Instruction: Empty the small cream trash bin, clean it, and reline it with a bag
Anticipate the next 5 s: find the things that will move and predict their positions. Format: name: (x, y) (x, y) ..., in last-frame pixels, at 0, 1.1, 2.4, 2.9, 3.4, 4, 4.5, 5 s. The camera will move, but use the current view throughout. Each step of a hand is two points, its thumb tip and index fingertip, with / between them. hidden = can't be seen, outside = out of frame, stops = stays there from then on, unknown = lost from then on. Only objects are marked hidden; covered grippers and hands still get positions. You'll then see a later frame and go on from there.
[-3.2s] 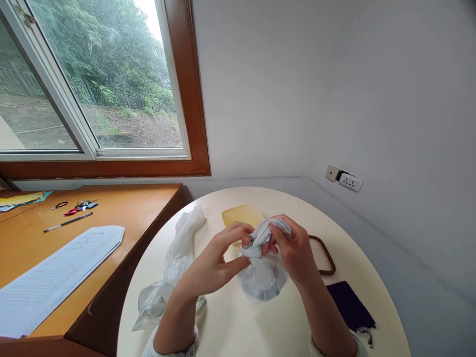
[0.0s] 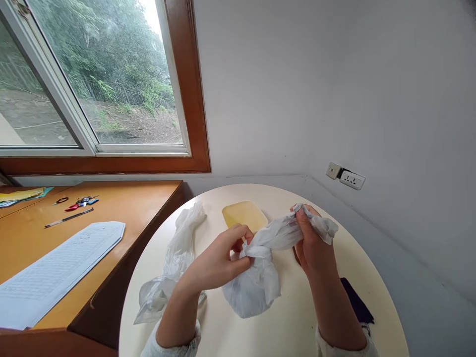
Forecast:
white plastic bag with trash: (257, 270) (250, 273) (235, 278) (235, 264) (235, 264) (262, 254) (257, 247) (268, 245)
left hand: (249, 259)/(252, 253) (247, 259)/(253, 267) (259, 239)/(262, 244) (244, 223)/(244, 215) (231, 213)/(229, 215) (270, 260)/(266, 240) (255, 264)/(269, 256) (246, 255)/(253, 265)

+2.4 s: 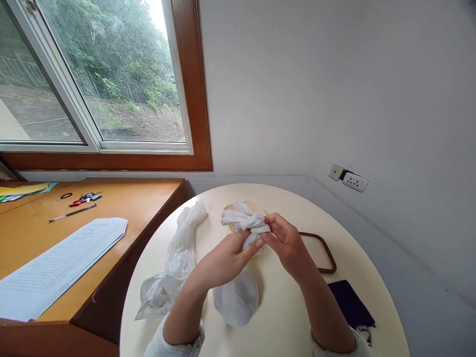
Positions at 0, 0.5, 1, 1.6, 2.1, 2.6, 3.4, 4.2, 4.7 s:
white plastic bag with trash: (237, 278) (238, 264) (237, 263) (265, 254) (260, 247) (271, 245) (254, 256) (232, 256) (231, 257)
left hand: (262, 239)/(265, 244) (248, 223)/(247, 214) (234, 213)/(232, 214) (272, 261)/(269, 240) (258, 264)/(272, 257) (249, 254)/(256, 265) (266, 244)/(265, 259) (241, 232)/(239, 230) (198, 211)/(199, 210)
right hand: (262, 232)/(260, 229) (258, 231)/(252, 225) (257, 232)/(261, 245) (291, 211)/(276, 214) (300, 211)/(288, 213) (309, 208)/(300, 218) (291, 216)/(284, 216) (231, 273)/(232, 256) (265, 240)/(263, 250)

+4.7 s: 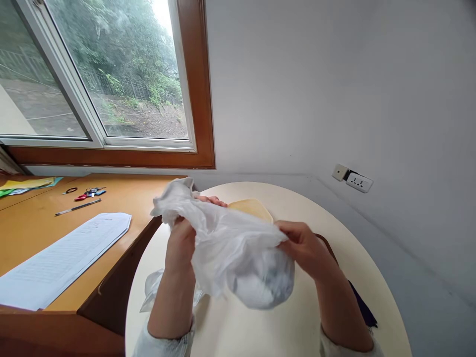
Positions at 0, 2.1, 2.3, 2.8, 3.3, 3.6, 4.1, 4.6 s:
white plastic bag with trash: (238, 253) (223, 262) (219, 252) (229, 231) (223, 251) (229, 234) (248, 234) (220, 279)
right hand: (271, 237)/(269, 248) (259, 253)/(253, 224) (233, 261)/(226, 244) (273, 236)/(267, 240) unknown

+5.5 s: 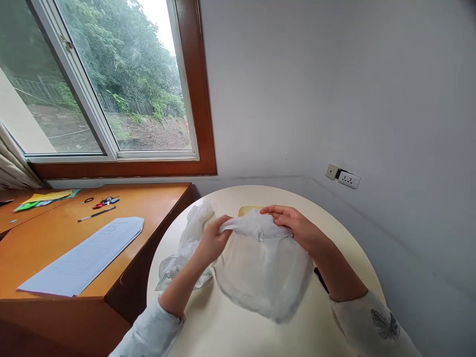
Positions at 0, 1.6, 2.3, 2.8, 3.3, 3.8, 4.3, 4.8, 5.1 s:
white plastic bag with trash: (262, 264) (258, 250) (252, 250) (250, 240) (251, 244) (252, 248) stops
left hand: (236, 227)/(240, 229) (209, 238)/(208, 245) (235, 228)/(235, 230) (233, 205)/(230, 207) unknown
right hand: (273, 220)/(261, 214) (304, 239)/(301, 238) (283, 222)/(277, 221) (277, 203)/(276, 208) unknown

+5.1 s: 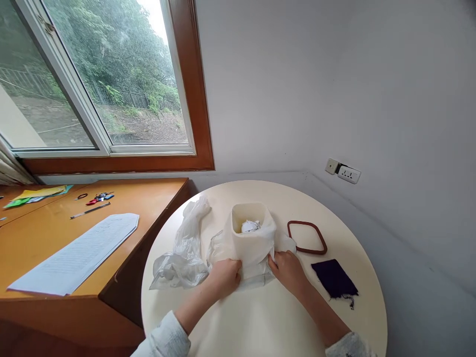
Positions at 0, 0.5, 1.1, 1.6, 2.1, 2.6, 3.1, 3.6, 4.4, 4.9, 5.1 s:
left hand: (233, 275)/(236, 279) (237, 259)/(233, 254) (231, 243)/(227, 252) (227, 238)/(224, 240) (238, 237)/(235, 246) (232, 238)/(226, 243) (235, 237)/(230, 247) (221, 231)/(219, 230) (253, 240)/(254, 222) (253, 238)/(257, 229) (249, 234)/(254, 231)
right hand: (271, 255)/(273, 263) (269, 270)/(268, 278) (268, 273)/(267, 279) (268, 265)/(276, 270) (272, 235)/(271, 238) (285, 218)/(284, 222) (283, 210)/(282, 214) (283, 209)/(283, 210) (263, 253)/(266, 261) (269, 261)/(269, 268) (271, 256)/(270, 263)

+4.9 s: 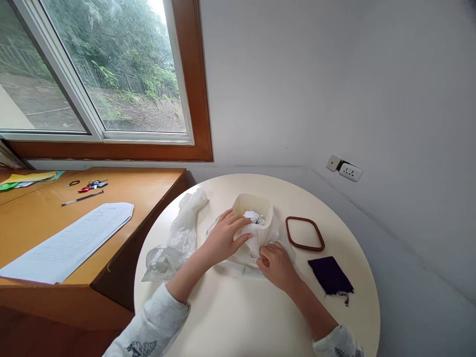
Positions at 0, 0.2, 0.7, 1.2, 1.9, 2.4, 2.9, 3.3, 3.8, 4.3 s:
white plastic bag with trash: (251, 239) (253, 239) (252, 239) (253, 241) (257, 247) (249, 249) (249, 247) (247, 248) (251, 244) (250, 245)
small cream trash bin: (252, 224) (252, 224) (252, 224) (253, 225) (256, 234) (251, 236) (251, 236) (250, 236) (252, 233) (253, 233)
left hand: (251, 234)/(255, 225) (247, 230)/(253, 226) (245, 229)/(246, 231) (249, 231)/(247, 233) (239, 237)/(227, 213) (248, 237)/(238, 209) (252, 253)/(230, 217) (251, 255)/(230, 219) (240, 260)/(237, 229) (245, 256)/(236, 224)
right hand: (266, 257)/(266, 264) (268, 252)/(267, 259) (274, 245)/(278, 250) (277, 222)/(266, 228) (287, 218)/(283, 203) (275, 243)/(271, 230) (277, 220)/(268, 214) (271, 231)/(261, 232) (274, 238)/(272, 242) (289, 237)/(291, 227)

